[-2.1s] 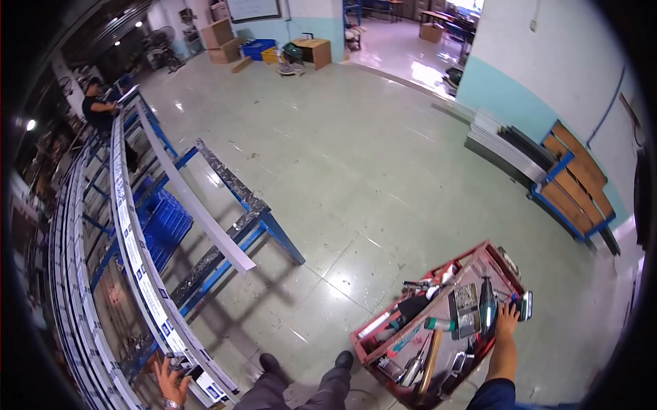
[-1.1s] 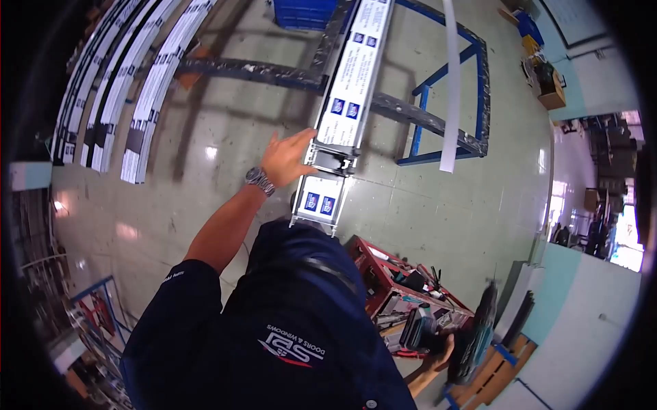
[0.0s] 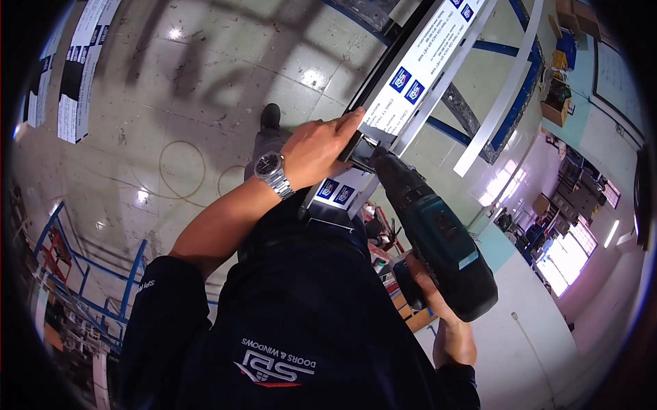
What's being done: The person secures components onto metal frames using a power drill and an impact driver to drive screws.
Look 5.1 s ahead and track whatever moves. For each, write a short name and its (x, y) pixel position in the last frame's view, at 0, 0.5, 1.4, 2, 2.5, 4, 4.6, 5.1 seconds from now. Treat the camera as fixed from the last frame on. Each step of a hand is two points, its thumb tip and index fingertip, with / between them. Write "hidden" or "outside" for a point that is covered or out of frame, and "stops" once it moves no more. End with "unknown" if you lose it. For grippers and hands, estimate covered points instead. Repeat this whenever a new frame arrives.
teal cordless drill: (436, 238) (431, 227) (427, 213) (426, 215) (425, 214) (418, 216) (420, 260) (421, 258)
right hand: (406, 262)/(413, 246) (405, 258)/(408, 239) (411, 236)/(415, 203) (409, 243)/(416, 203) (413, 232)/(412, 199) (418, 234)/(421, 213) (393, 214)/(398, 181) (382, 211)/(385, 174)

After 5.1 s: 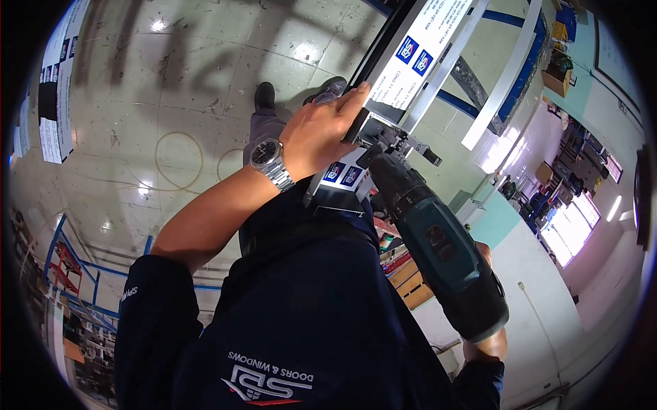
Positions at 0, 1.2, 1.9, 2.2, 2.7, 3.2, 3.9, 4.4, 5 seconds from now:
teal cordless drill: (441, 251) (421, 232) (419, 229) (399, 230) (390, 220) (398, 225) (400, 220) (417, 304) (367, 269)
left hand: (351, 142)/(366, 82) (370, 121)/(364, 88) (369, 121)/(362, 89) (371, 119)/(373, 88) (369, 115)/(368, 88) (362, 117)/(361, 87) (367, 119)/(363, 85) (358, 111)/(367, 94) (368, 91)/(377, 50)
right hand: (398, 201)/(398, 159) (411, 245)/(410, 203) (414, 238)/(416, 209) (416, 245)/(423, 222) (410, 247)/(424, 223) (412, 254)/(424, 222) (420, 245)/(427, 214) (429, 321)/(434, 304) (361, 282)/(374, 282)

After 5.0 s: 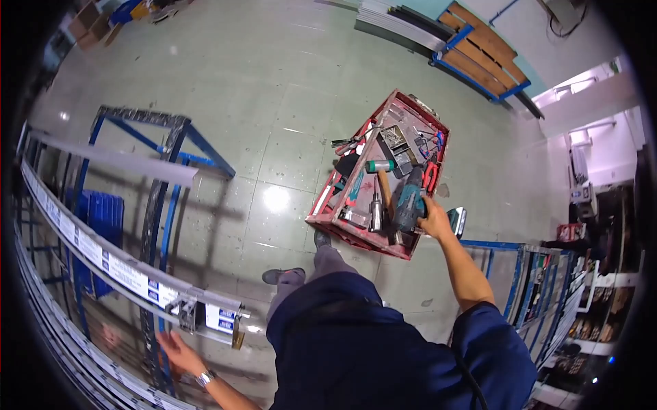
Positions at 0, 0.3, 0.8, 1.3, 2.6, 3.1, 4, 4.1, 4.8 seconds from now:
teal cordless drill: (410, 201) (429, 158) (426, 136) (428, 142) (428, 142) hidden hidden hidden hidden
grey pneumatic impact driver: (376, 213) (376, 213) (376, 213) (376, 213) (364, 218) (224, 321) (204, 329) (204, 334) (201, 325)
small silver screws: hidden hidden hidden hidden (275, 309) (193, 347) (192, 337) (192, 337) (192, 329)
left hand: (171, 331)/(158, 328) (316, 209)/(313, 193) (395, 139)/(394, 137) (392, 137)/(389, 139) (283, 313)/(273, 300) (197, 348)/(197, 342) (192, 337)/(194, 335) (192, 336)/(192, 334) (192, 331)/(189, 325)
right hand: (419, 219)/(424, 196) (440, 169)/(444, 150) (435, 147)/(440, 134) (399, 224)/(400, 207) (372, 249)/(367, 239) (250, 338)/(239, 326) (237, 342)/(216, 327) (232, 345)/(212, 328) (233, 342)/(212, 320)

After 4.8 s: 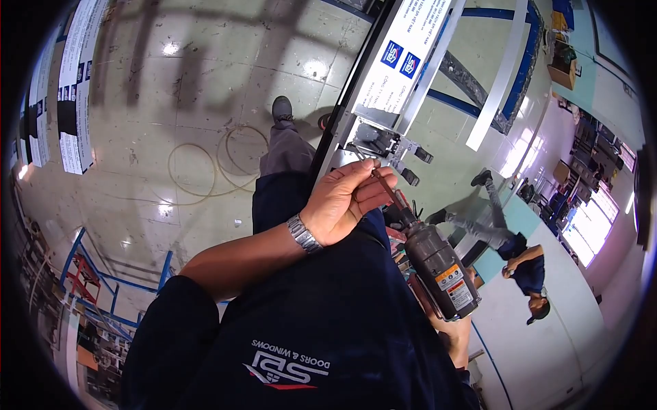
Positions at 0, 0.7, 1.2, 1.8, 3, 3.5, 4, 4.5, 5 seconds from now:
grey pneumatic impact driver: (439, 269) (429, 252) (414, 239) (408, 235) (436, 296) (442, 288) (443, 252) (436, 231) (426, 221)
small silver screws: (370, 165) (322, 143) (330, 136) (330, 138) (350, 173) (363, 164) (368, 130) (363, 120) (358, 117)
left hand: (365, 163)/(377, 163) (324, 148)/(330, 141) (331, 143)/(337, 132) (330, 142)/(332, 141) (356, 178)/(363, 179) (368, 172)/(379, 173) (366, 139)/(384, 141) (333, 157)/(330, 117) (339, 154)/(344, 115)
right hand: (414, 294)/(430, 265) (417, 274)/(419, 222) (402, 252)/(404, 216) (398, 246)/(401, 210) (419, 291)/(424, 279) (424, 289)/(429, 273) (424, 274)/(434, 222) (425, 253)/(429, 199) (414, 240)/(414, 194)

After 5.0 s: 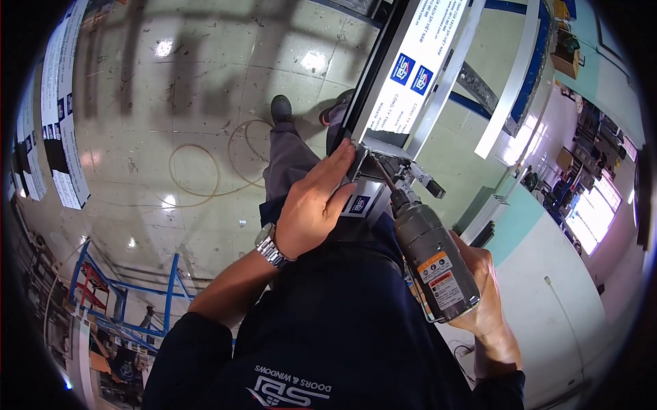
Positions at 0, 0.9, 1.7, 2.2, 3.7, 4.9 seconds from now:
grey pneumatic impact driver: (435, 260) (433, 257) (427, 252) (426, 257) (379, 269) hidden
left hand: (347, 187)/(351, 146) (350, 186)/(353, 147) (352, 187)/(354, 148) (352, 184)/(351, 148) (389, 208)/(419, 178) (379, 171)/(344, 117)
right hand: (422, 283)/(425, 238) (420, 286)/(425, 237) (418, 275)/(425, 238) (419, 281)/(426, 239) (369, 268)/(379, 265) (411, 186)/(412, 191)

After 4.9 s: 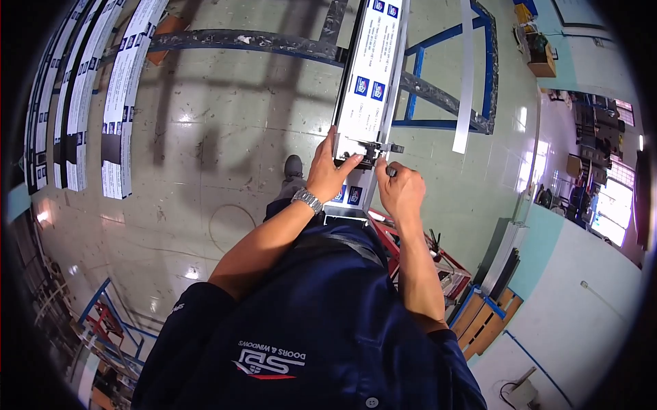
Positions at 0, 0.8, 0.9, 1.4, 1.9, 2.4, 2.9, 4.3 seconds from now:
metal clamp jig with black levers: (378, 155) (383, 148) (388, 150) (391, 158) (410, 251) (412, 286) hidden hidden
left hand: (359, 157)/(329, 126) (352, 156)/(336, 131) (351, 155)/(334, 130) (356, 158)/(339, 134) (349, 160)/(343, 146) (321, 146)/(317, 139) (309, 143)/(298, 137) (345, 175)/(323, 174)
right hand: (381, 158)/(389, 170) (383, 156)/(387, 140) (383, 159)/(385, 145) (388, 161)/(392, 150) (420, 245)/(414, 244) (423, 281)/(419, 279) (417, 289)/(414, 300) (351, 181)/(368, 182)

